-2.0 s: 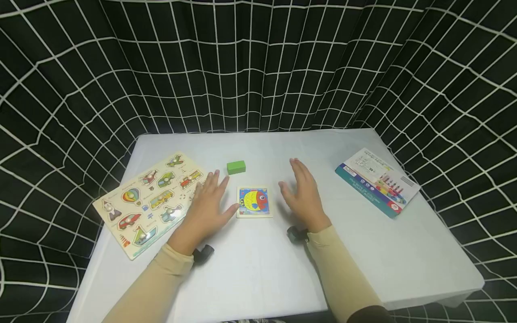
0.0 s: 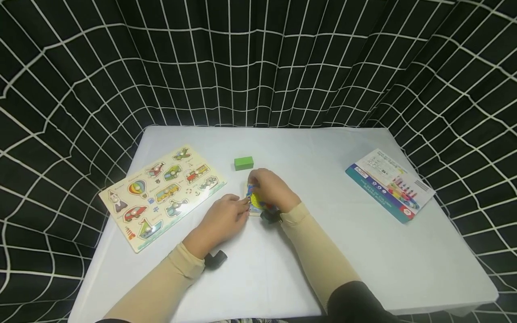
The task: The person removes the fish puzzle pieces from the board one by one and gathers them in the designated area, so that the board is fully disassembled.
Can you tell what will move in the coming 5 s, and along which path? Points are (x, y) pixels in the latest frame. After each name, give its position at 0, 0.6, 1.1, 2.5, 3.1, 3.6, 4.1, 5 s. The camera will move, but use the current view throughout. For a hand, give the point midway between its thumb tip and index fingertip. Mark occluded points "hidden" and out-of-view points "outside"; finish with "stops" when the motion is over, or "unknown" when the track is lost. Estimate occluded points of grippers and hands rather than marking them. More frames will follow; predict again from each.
blue corner puzzle piece: (251, 188) (251, 190) (283, 184) hidden hidden (285, 187) stops
blue and yellow fish-back puzzle piece: (261, 190) (261, 190) (261, 190) (258, 190) (258, 190) (293, 174) (295, 187) hidden
right hand: (257, 189) (257, 189) (288, 178) (260, 190) (260, 191) (298, 173) (303, 186) (273, 191)

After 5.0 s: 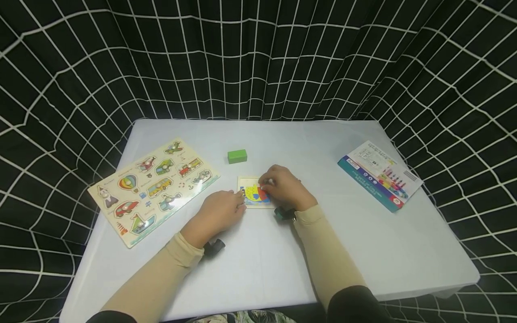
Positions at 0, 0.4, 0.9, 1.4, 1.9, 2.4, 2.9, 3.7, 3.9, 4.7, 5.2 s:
blue and red fish-eye puzzle piece: (264, 184) (264, 184) (264, 183) (265, 184) (264, 183) (265, 183) (307, 177) (305, 182) stops
right hand: (268, 184) (265, 187) (265, 186) (267, 187) (266, 187) (270, 181) (313, 171) (306, 176) (267, 181) (249, 191) (252, 186)

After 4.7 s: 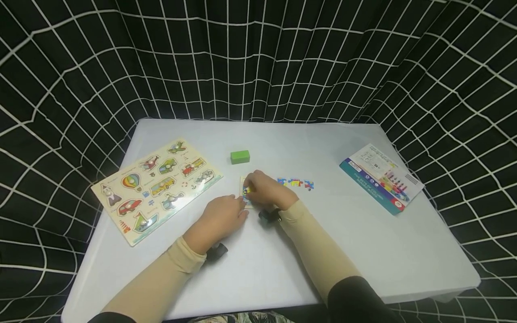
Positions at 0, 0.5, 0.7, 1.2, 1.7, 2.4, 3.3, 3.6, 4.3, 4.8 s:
striped fish-tail puzzle piece: (247, 190) (247, 191) (269, 180) (282, 192) hidden hidden hidden (282, 193) stops
yellow fish-body puzzle piece: (258, 192) (258, 192) (258, 192) (258, 192) (258, 192) (257, 190) (259, 190) (294, 184) (296, 193) hidden
right hand: (252, 191) (255, 186) (276, 178) (290, 191) (275, 187) (263, 190) (267, 185) (302, 182) (306, 194) (268, 194)

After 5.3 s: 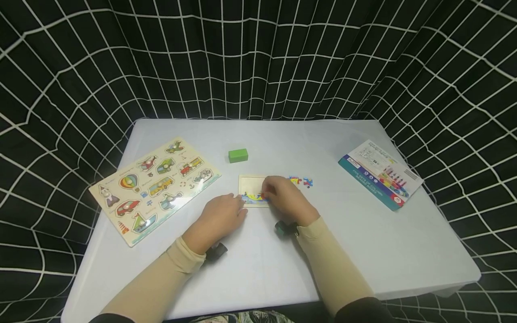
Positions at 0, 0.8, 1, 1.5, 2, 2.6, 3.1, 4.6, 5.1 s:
red fish-mouth puzzle piece: (265, 191) (310, 193) stops
light blue corner puzzle piece: (246, 198) (246, 198) (246, 198) (246, 198) (246, 198) (245, 200) (268, 186) hidden hidden
right hand: (270, 196) (317, 192) (317, 193) (291, 187) (253, 198) (251, 200) (276, 185) (262, 198) (267, 198)

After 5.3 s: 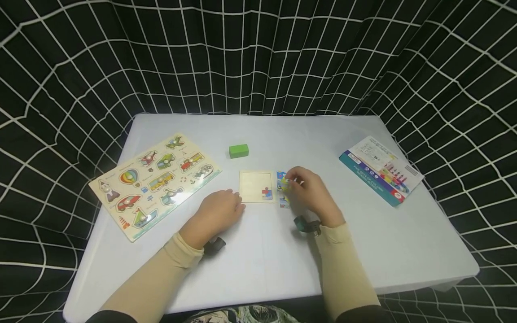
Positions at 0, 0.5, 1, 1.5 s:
yellow and blue fish-belly puzzle piece: (288, 186) (302, 201) hidden hidden
right hand: (293, 183) (311, 202) (284, 193) (273, 194)

